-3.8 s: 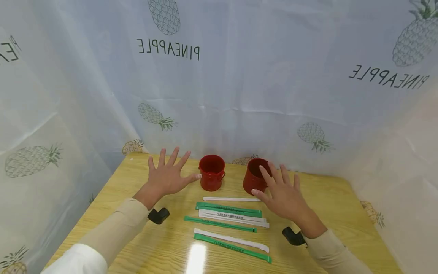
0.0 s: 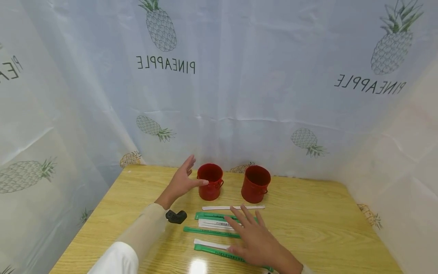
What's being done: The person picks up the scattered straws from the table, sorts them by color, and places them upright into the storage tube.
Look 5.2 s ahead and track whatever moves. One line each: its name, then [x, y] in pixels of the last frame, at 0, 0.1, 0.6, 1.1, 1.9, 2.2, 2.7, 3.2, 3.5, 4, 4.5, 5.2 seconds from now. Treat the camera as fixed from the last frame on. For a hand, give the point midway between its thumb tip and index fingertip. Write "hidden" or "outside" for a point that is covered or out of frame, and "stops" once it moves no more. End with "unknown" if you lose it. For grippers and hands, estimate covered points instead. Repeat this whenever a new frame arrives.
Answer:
left hand: [199, 169] [201, 168] [206, 168] [208, 168] stops
right hand: [225, 236] [225, 237] [224, 242] [222, 243] [222, 239] [229, 231] [238, 225] [240, 229] [239, 232] [237, 234] [237, 236] [240, 241]

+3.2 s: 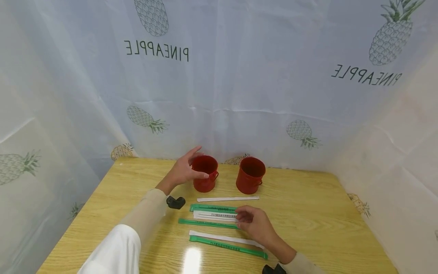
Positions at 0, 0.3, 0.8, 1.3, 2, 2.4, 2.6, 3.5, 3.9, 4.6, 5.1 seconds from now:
thin green wrapped straw: [214, 225] [214, 225] [214, 225] [214, 224] [215, 227] [220, 210] [222, 201] [227, 162] [219, 148] [204, 137] [198, 145]
right hand: [235, 221] [235, 224] [232, 226] [232, 228] [235, 233] [238, 224] [240, 218] [230, 185] [221, 172] [205, 158] [200, 162]

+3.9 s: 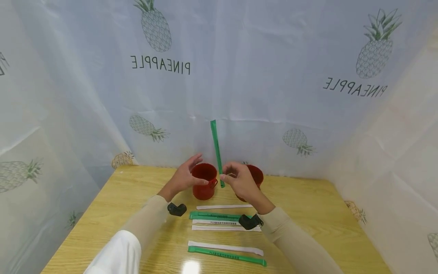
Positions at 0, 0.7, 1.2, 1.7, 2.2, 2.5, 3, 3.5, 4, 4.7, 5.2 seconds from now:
thin green wrapped straw: [218, 155] [205, 144] [198, 152] [195, 161] [193, 175] stops
right hand: [220, 177] [205, 164] [200, 168] [197, 173] [201, 175] [206, 178] [216, 190] [226, 205] [229, 213] [228, 216] [227, 218]

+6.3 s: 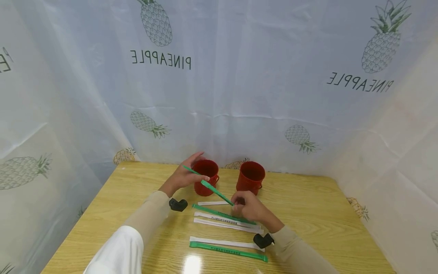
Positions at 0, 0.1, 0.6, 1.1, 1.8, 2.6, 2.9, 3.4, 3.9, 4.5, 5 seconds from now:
green wrapped straw: [227, 200] [227, 198] [228, 191] [223, 182] [214, 165] [209, 149] [207, 152] [202, 162] [194, 171] stops
right hand: [233, 209] [234, 208] [231, 201] [224, 190] [214, 175] [207, 158] [204, 159] [201, 170] [212, 174] [229, 201] [229, 212]

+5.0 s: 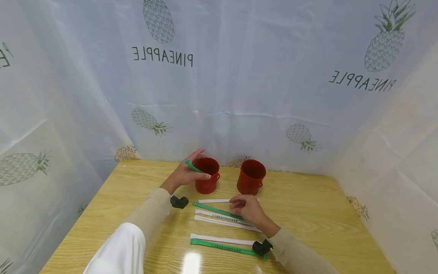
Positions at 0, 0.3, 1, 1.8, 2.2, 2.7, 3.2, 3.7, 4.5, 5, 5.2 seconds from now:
green wrapped straw: [224, 213] [224, 214] [229, 204] [230, 153] [219, 141] [208, 155] [196, 168] stops
right hand: [230, 209] [230, 214] [234, 212] [228, 165] [217, 153] [207, 162] [213, 171] [228, 213] [234, 253] [232, 259] [236, 247]

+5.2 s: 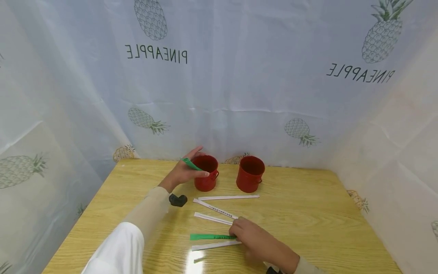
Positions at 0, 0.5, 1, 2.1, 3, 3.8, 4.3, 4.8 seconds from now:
wide green printed straw: [229, 237] [231, 199] [224, 179] [206, 156] [195, 166] stops
left hand: [204, 160] [204, 160] [204, 160] [204, 160] [204, 160] [195, 168] [188, 184] [207, 197]
right hand: [235, 244] [233, 209] [223, 190] [203, 159] [209, 176] [229, 201] [236, 217] [236, 234]

